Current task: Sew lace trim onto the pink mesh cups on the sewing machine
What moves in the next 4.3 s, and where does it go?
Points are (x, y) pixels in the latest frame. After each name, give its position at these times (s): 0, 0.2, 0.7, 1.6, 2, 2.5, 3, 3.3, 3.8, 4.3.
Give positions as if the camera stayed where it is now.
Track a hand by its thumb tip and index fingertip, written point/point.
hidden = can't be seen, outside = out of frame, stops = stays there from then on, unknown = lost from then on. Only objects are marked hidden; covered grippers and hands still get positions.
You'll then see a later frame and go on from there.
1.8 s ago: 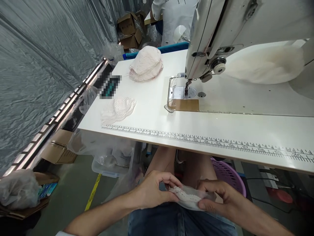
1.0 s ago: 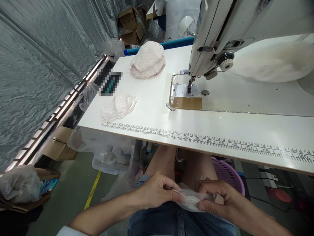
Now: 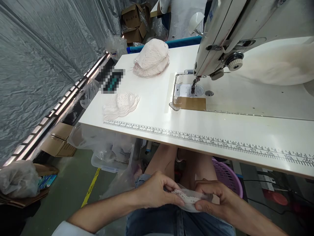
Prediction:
pink mesh cup with lace trim: (190, 200) (189, 200) (187, 202) (182, 202) (185, 201) (183, 207) (192, 207) (202, 155) (229, 115) (209, 125)
pink mesh cup with lace trim: hidden hidden hidden hidden hidden hidden hidden (257, 141) outside outside
left hand: (189, 207)/(186, 202) (187, 208)/(187, 201) (187, 204)/(180, 200) (184, 206)/(181, 201) (180, 206)/(178, 200) (181, 211)/(172, 202) (190, 207)/(182, 199) (243, 155)/(217, 145) (249, 86)/(238, 89) (186, 134)/(193, 140)
right hand: (191, 203)/(198, 211) (188, 202)/(196, 209) (192, 205)/(193, 206) (191, 212)/(192, 206) (192, 210)/(195, 212) (196, 213)/(196, 214) (205, 199)/(215, 216) outside/(305, 128) (264, 118)/(242, 114) (218, 140)/(222, 148)

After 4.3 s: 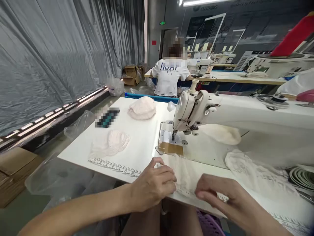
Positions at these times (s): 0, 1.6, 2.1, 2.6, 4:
pink mesh cup with lace trim: (184, 176) (183, 180) (184, 181) (180, 174) (177, 171)
left hand: (167, 183)/(173, 190) (175, 189)/(172, 191) (176, 189)/(174, 190) (174, 185)/(174, 190) (176, 186)/(173, 189)

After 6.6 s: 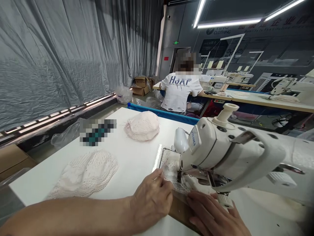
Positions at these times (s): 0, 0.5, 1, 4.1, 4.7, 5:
pink mesh cup with lace trim: (175, 175) (177, 162) (152, 223) hidden hidden hidden
left hand: (164, 187)/(164, 195) (168, 167)/(166, 173) outside unknown
right hand: (191, 213)/(186, 198) (196, 206)/(188, 190) outside unknown

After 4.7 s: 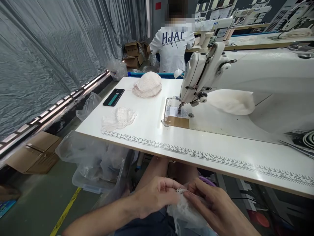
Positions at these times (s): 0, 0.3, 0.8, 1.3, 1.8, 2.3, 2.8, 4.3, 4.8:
pink mesh cup with lace trim: (184, 210) (183, 210) (176, 203) (174, 200) (170, 203) (173, 212) (168, 214) (172, 210) (177, 211)
left hand: (187, 202)/(191, 197) (191, 201)/(187, 196) (179, 205)/(176, 197) (170, 202)/(167, 197) (173, 201)/(165, 202) (172, 210)/(171, 207) (168, 212)/(166, 206) (168, 217)/(169, 205) (163, 212)/(172, 203)
right hand: (186, 191)/(192, 202) (185, 189)/(193, 200) (191, 207)/(184, 187) (179, 203)/(184, 208) (179, 213)/(176, 200) (179, 205)/(179, 211) (178, 213)/(183, 218) (179, 210)/(186, 223) (184, 216)/(191, 229)

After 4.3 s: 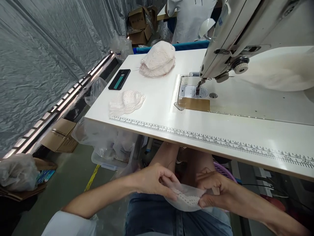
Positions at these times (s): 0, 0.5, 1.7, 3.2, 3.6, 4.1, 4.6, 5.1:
pink mesh cup with lace trim: (186, 198) (191, 199) (188, 193) (190, 200) (189, 200) (189, 199) (190, 201) (190, 204)
left hand: (182, 204)/(183, 191) (176, 198)/(186, 190) (187, 193)/(183, 188) (192, 201)/(191, 200) (193, 200)/(186, 199) (195, 203)/(189, 199) (198, 204)/(192, 201) (202, 206)/(194, 202)
right hand: (195, 200)/(201, 211) (200, 206)/(208, 217) (191, 197)/(199, 204) (196, 209)/(200, 211) (191, 201)/(195, 204) (188, 195)/(195, 204) (192, 203)/(197, 207) (193, 206)/(199, 211)

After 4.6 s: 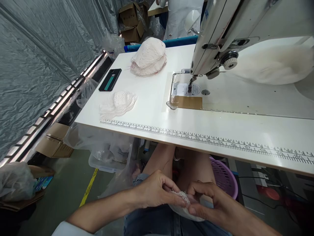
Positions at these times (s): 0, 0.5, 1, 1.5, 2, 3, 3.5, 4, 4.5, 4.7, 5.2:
pink mesh cup with lace trim: (184, 203) (185, 206) (193, 187) (201, 169) (196, 204) (194, 200) (188, 201) (186, 200) (180, 203) (180, 206) (185, 202)
right hand: (186, 205)/(192, 208) (187, 207)/(194, 212) outside (198, 199)/(197, 182) (196, 197)/(196, 204) (194, 206)/(198, 207) (198, 198)/(200, 205) (197, 196)/(199, 203) (191, 196)/(194, 202) (192, 197)/(195, 204) (182, 200)/(188, 206)

